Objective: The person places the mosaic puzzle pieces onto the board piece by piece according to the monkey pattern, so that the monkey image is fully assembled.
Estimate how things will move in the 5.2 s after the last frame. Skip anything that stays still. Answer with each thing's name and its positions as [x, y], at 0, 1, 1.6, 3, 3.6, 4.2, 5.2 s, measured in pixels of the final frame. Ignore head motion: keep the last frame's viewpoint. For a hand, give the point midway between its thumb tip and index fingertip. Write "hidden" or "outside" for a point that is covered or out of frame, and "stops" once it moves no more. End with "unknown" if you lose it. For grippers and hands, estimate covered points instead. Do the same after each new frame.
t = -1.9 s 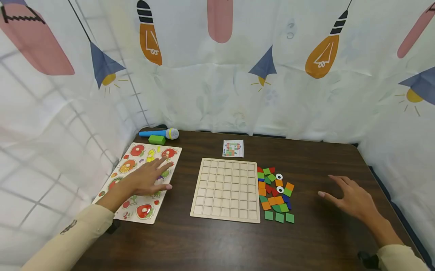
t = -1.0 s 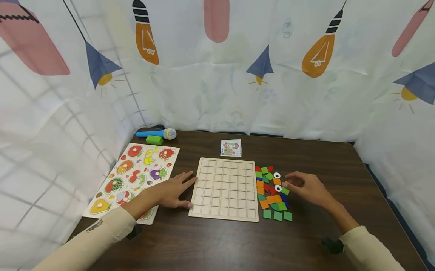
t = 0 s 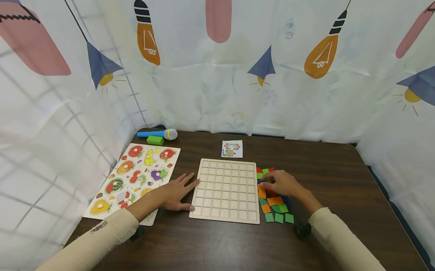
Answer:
right hand: [255, 185] [256, 184] [253, 183] [256, 186] [252, 181] [247, 184] [244, 181]

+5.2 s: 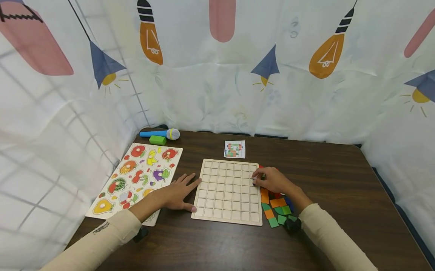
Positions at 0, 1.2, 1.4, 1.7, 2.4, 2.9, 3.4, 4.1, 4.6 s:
right hand: [247, 182] [248, 183] [250, 182] [256, 179] [261, 192] [260, 193] [257, 192] [257, 193] [258, 189]

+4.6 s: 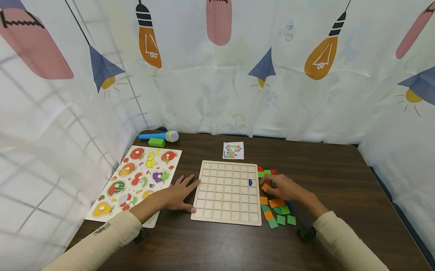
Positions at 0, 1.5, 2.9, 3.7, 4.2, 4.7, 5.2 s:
orange square tile: [266, 187] [248, 181] [243, 182] stops
right hand: [257, 190] [242, 183] [238, 182] [262, 168] [258, 169] [255, 169] [254, 171]

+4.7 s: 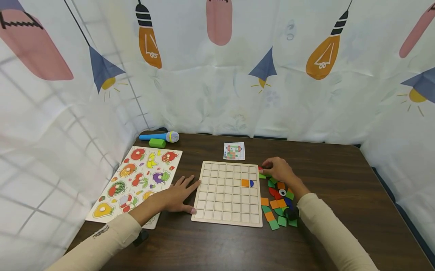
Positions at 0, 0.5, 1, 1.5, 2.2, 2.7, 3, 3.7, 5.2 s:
red quarter-circle tile: [261, 169] [262, 171] [262, 171] [262, 170] [263, 170] [263, 170] [262, 168] [251, 169] [244, 176]
right hand: [256, 169] [255, 171] [256, 170] [256, 170] [255, 170] [254, 171] [253, 171] [242, 172] [239, 177]

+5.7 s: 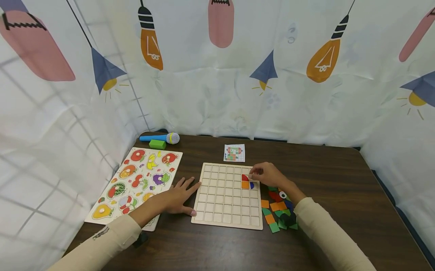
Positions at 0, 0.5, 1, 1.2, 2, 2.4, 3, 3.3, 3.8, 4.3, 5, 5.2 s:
red quarter-circle tile: [272, 194] [272, 194] [272, 194] [272, 194] [271, 195] [270, 196] [266, 190] [257, 189] [249, 192] [245, 192] stops
right hand: [243, 178] [257, 184] [265, 196] [266, 197] [264, 198] [264, 200] [258, 195] [249, 194] [241, 193] stops

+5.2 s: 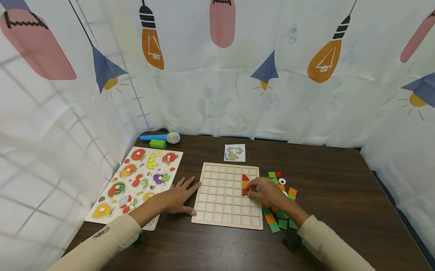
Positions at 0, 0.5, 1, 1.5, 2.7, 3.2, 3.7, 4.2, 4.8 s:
green square tile: [283, 224] [283, 224] [283, 224] [283, 224] [283, 224] [284, 224] [275, 208] [249, 196] [238, 192]
right hand: [241, 194] [245, 191] [260, 187] [266, 201] [276, 229] [276, 227] [265, 212] [244, 200] [231, 194]

